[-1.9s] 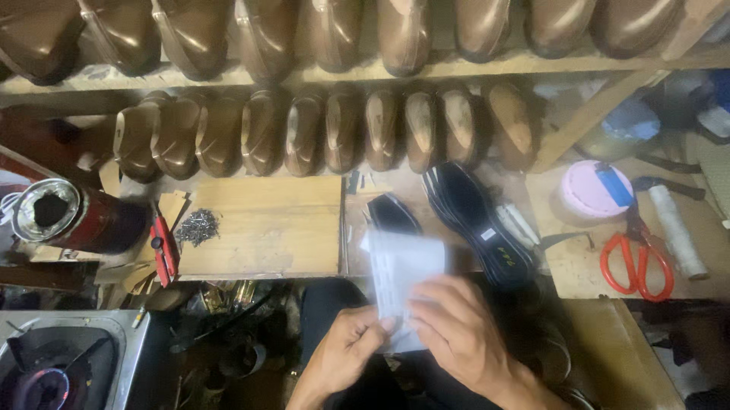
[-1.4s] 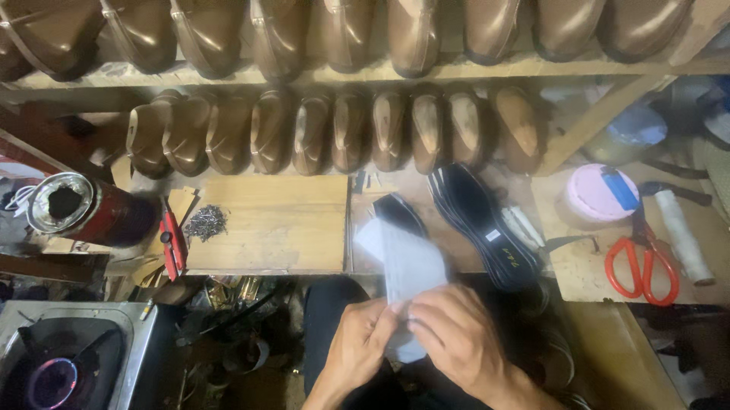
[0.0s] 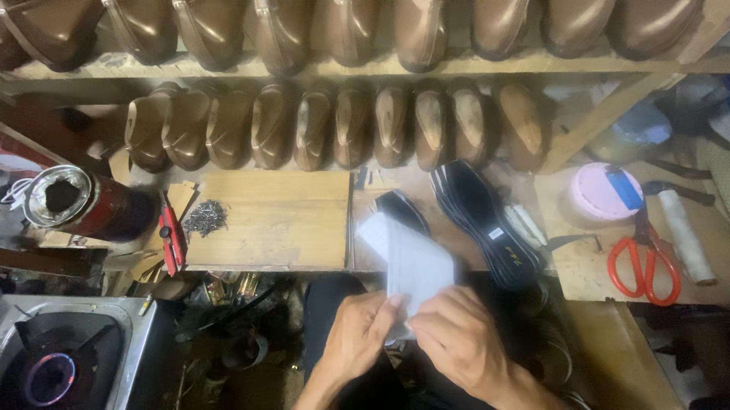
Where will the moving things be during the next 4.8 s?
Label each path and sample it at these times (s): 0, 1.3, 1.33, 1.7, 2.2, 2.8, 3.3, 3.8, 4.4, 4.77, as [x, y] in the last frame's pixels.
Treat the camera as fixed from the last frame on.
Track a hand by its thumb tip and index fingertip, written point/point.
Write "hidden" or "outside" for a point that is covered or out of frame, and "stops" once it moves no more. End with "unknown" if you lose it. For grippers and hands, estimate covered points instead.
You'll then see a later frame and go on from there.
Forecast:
white sticker sheet: [413, 264] [318, 225] stops
stack of black insoles: [488, 225] [488, 225] [488, 225] [488, 225] [488, 225] [488, 225] [488, 225] [488, 225] [488, 225] [473, 221]
black insole: [401, 212] [401, 212] [401, 212] [409, 237] [464, 209] [486, 224] [486, 224] [486, 224] hidden hidden
black insole: hidden hidden hidden hidden [420, 244] [420, 244] [420, 244] [415, 241] [478, 216] [472, 220]
left hand: [395, 296]/[388, 319] [303, 209]/[303, 233] [303, 209]/[303, 233] [305, 209]/[304, 232] [306, 211]/[306, 232] [306, 211]/[307, 234] [307, 212]/[304, 236] stops
right hand: [412, 329]/[413, 323] [433, 256]/[433, 235] [435, 254]/[434, 234] [433, 265]/[433, 240] [472, 253]/[480, 224] [438, 277]/[432, 268] [431, 276]/[437, 253] [423, 289]/[433, 250] [484, 242]/[506, 215] [471, 241]/[497, 215]

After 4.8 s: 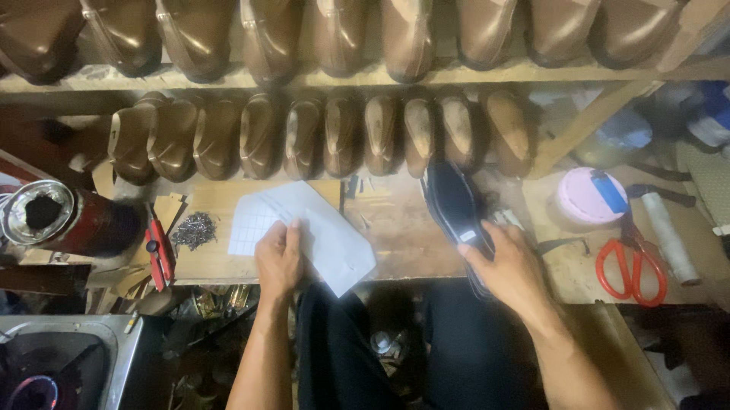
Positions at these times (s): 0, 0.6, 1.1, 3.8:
stack of black insoles: [464, 228] [457, 232] [434, 213] outside
black insole: [463, 225] [449, 231] hidden hidden
right hand: [463, 247]/[487, 219] [445, 261]/[483, 205] [437, 253]/[471, 200] outside

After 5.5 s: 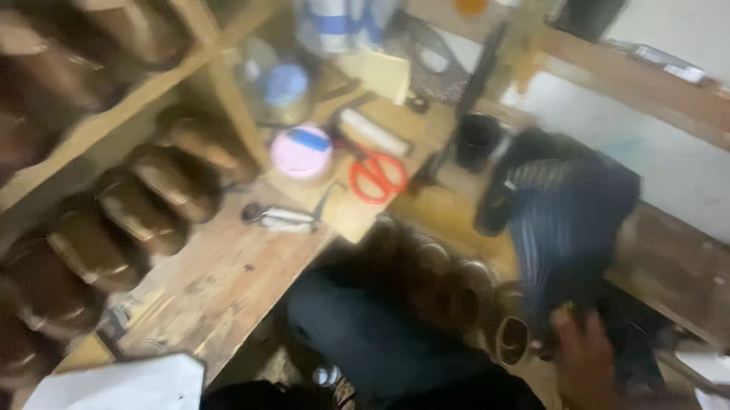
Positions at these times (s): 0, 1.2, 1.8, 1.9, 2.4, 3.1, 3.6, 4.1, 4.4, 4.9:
white sticker sheet: hidden [151, 396] [251, 369] [270, 384] [257, 399] [268, 399] [312, 409] [280, 383] [283, 377] [292, 395]
second stack of black insoles: [559, 251] [252, 281] [203, 301] stops
right hand: [548, 325]/[564, 304] [337, 289]/[333, 267] [317, 339]/[301, 295] [306, 355]/[286, 309] [302, 371]/[282, 352] [283, 396]/[277, 388] [296, 403]/[281, 401] [304, 396]/[276, 390] [300, 396]/[270, 406] [292, 393]/[266, 402]

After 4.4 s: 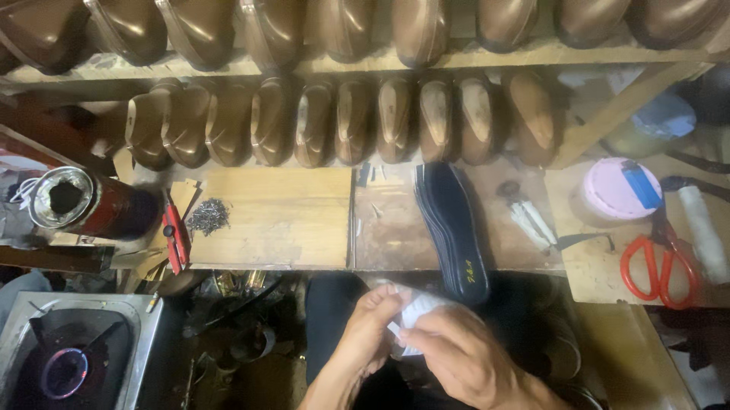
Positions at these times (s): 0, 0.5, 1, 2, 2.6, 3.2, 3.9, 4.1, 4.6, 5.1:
white sticker sheet: [413, 317] [409, 335] [416, 348] [414, 361] stops
black insole: hidden hidden [457, 227] [462, 220] [515, 221] [504, 198] [504, 198] [504, 198] hidden hidden
black insole: hidden hidden hidden hidden [452, 226] [452, 226] [452, 226] [452, 226] [495, 207] [510, 205]
left hand: [404, 294]/[409, 300] [408, 299]/[415, 307] [394, 311]/[393, 314] [399, 320]/[400, 325] stops
right hand: [423, 347]/[406, 330] [422, 339]/[406, 325] [474, 243]/[498, 198] [469, 237]/[483, 204] [532, 225]/[558, 193] [469, 241]/[485, 214] [474, 235]/[481, 210] [456, 248]/[466, 220] [472, 253]/[486, 222] [467, 246]/[477, 219]

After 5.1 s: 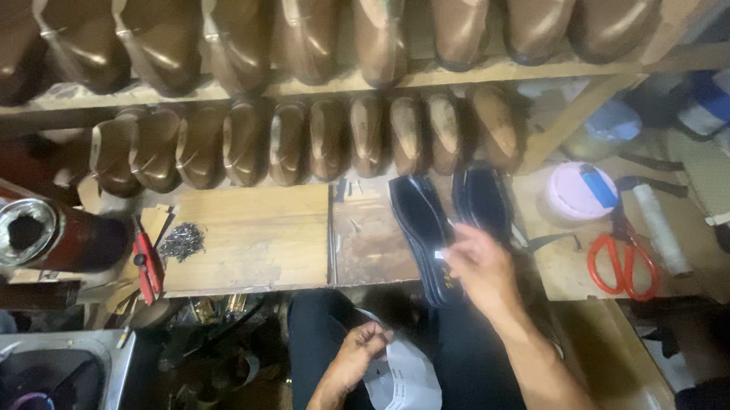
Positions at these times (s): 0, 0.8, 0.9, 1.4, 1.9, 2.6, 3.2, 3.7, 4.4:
white sticker sheet: [404, 374] [407, 373] [407, 374] [408, 376] [409, 373] [409, 372] [406, 347] [401, 342] [417, 367]
black insole: [429, 237] [431, 232] [433, 232] [483, 217] [483, 217] hidden hidden hidden hidden
black insole: hidden hidden hidden [430, 237] [430, 237] [468, 224] [496, 229] stops
left hand: [391, 335]/[387, 344] [393, 336]/[390, 344] [393, 336]/[391, 344] [394, 337]/[390, 346] [394, 337]/[392, 345] [395, 335]/[391, 344] [373, 314]/[376, 323] [396, 313]/[400, 320] [406, 315]/[405, 321]
right hand: [446, 254]/[454, 227] [449, 240]/[453, 213] [456, 241]/[462, 213] [476, 250]/[477, 240] [445, 254]/[444, 250] [489, 239]/[497, 223] [431, 352]/[430, 309] [418, 351]/[412, 329] [425, 344]/[421, 329]

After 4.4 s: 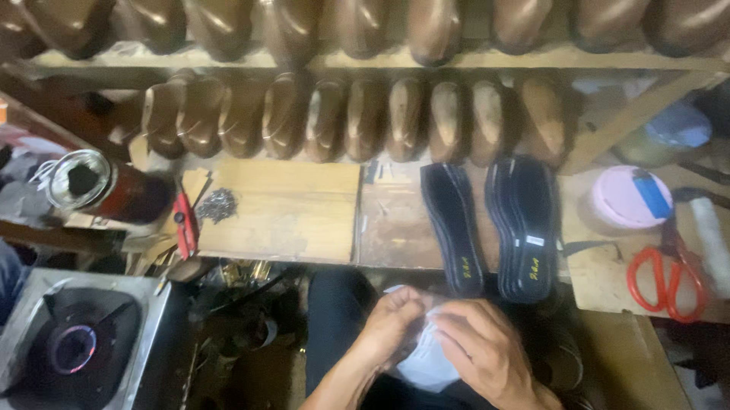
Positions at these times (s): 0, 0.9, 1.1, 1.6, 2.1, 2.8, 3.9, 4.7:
white sticker sheet: [428, 355] [433, 341] [424, 358] [424, 361] [428, 362] [422, 363] [427, 365] [428, 363]
black insole: [456, 228] [456, 228] [456, 228] [456, 228] [456, 228] [467, 218] [554, 201] [524, 224]
left hand: [422, 304]/[421, 310] [416, 295]/[416, 303] [405, 295]/[404, 301] [397, 306]/[395, 315] [402, 308]/[400, 316] [399, 310]/[396, 319] [403, 312]/[401, 320] [405, 312]/[403, 319]
right hand: [439, 334]/[437, 319] [437, 351]/[419, 334] [440, 337]/[433, 319] [467, 237]/[480, 207] [459, 237]/[466, 206] [458, 251]/[470, 219] [539, 238]/[542, 203] [462, 245]/[477, 219]

